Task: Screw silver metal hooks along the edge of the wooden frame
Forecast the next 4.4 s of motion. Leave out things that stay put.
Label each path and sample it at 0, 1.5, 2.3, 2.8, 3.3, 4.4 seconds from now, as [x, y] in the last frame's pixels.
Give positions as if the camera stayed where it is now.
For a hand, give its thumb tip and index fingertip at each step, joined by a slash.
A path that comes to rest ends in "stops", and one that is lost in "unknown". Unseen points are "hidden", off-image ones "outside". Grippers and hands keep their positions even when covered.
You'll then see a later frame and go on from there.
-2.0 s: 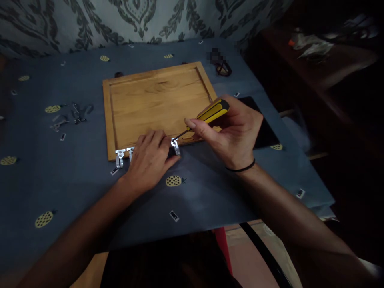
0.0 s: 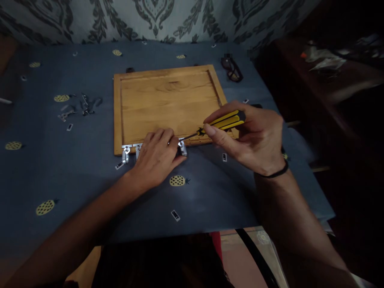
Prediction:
yellow and black screwdriver: [214, 126] [212, 130] [213, 121] [213, 121] [212, 124] [225, 119]
right hand: [193, 132]/[203, 129] [188, 133]/[205, 135] [197, 122]/[202, 124] [196, 123]/[202, 126] [199, 126]/[198, 125] [214, 113]/[213, 119]

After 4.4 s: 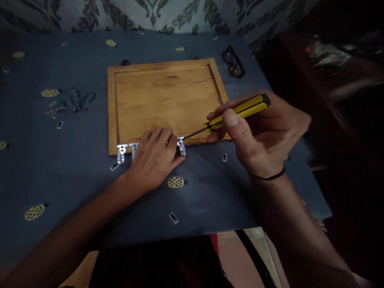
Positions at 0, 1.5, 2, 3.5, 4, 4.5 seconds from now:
yellow and black screwdriver: [228, 118] [187, 96] stops
left hand: [179, 152]/[174, 144] [181, 154]/[174, 144] [182, 155]/[175, 145] [67, 122]/[76, 114] [76, 117]/[84, 118] [76, 119]/[84, 122]
right hand: [218, 112]/[216, 119] [194, 135]/[182, 133] [194, 143]/[177, 142] [200, 146]/[176, 139] unknown

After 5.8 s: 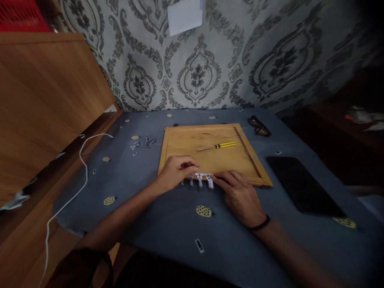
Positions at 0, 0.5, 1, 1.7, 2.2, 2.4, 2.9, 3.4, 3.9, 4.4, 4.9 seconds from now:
small silver screw: hidden hidden hidden [205, 173] [210, 177] [210, 177] [212, 178] [210, 177] hidden hidden hidden
left hand: [198, 169]/[197, 170] [204, 173]/[209, 175] [201, 173]/[207, 176] [202, 172]/[206, 175] [207, 177]/[210, 179] [207, 177]/[211, 179] [207, 179]/[211, 180] [207, 177]/[209, 178] [205, 177]/[210, 181] [205, 178]/[210, 181] [203, 176]/[205, 174]

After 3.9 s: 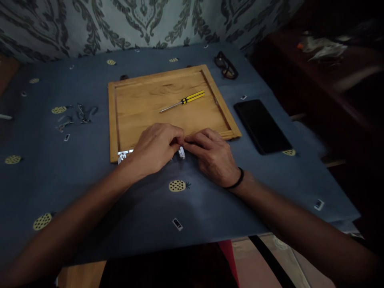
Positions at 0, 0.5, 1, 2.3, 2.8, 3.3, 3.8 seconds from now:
left hand: [173, 145]/[179, 149] [174, 146]/[179, 148] [171, 145]/[172, 142] [183, 157]/[174, 148] stops
right hand: [194, 146]/[172, 144] [193, 145]/[172, 144] [191, 146]/[174, 145] [191, 149]/[175, 145] [183, 148]/[177, 147] stops

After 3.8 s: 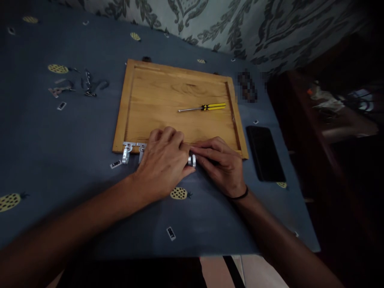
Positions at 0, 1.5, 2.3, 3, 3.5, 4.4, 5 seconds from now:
yellow and black screwdriver: [203, 107] [204, 106] [241, 113] [262, 142] [254, 141] [255, 141] [253, 147]
right hand: [193, 155]/[184, 150] [212, 119]/[205, 107] [254, 113]/[244, 112] [286, 137]/[270, 138] [270, 137]/[266, 133] [268, 138]/[264, 131] [250, 146]/[246, 135]

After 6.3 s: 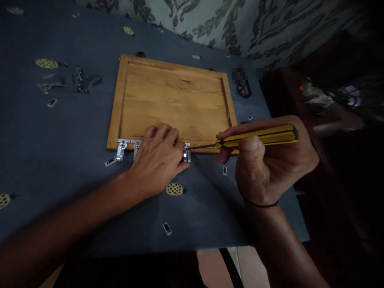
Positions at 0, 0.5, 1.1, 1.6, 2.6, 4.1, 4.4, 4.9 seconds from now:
yellow and black screwdriver: [244, 140] [239, 133] [233, 134] [235, 134] [251, 136] [228, 130] [229, 133] [244, 134]
right hand: [238, 134]/[232, 132] [230, 134]/[229, 126] [219, 138]/[220, 131] [219, 131]/[223, 134] [249, 130]/[251, 134] [216, 135]/[217, 117] [203, 134]/[223, 136] [232, 127]/[244, 133]

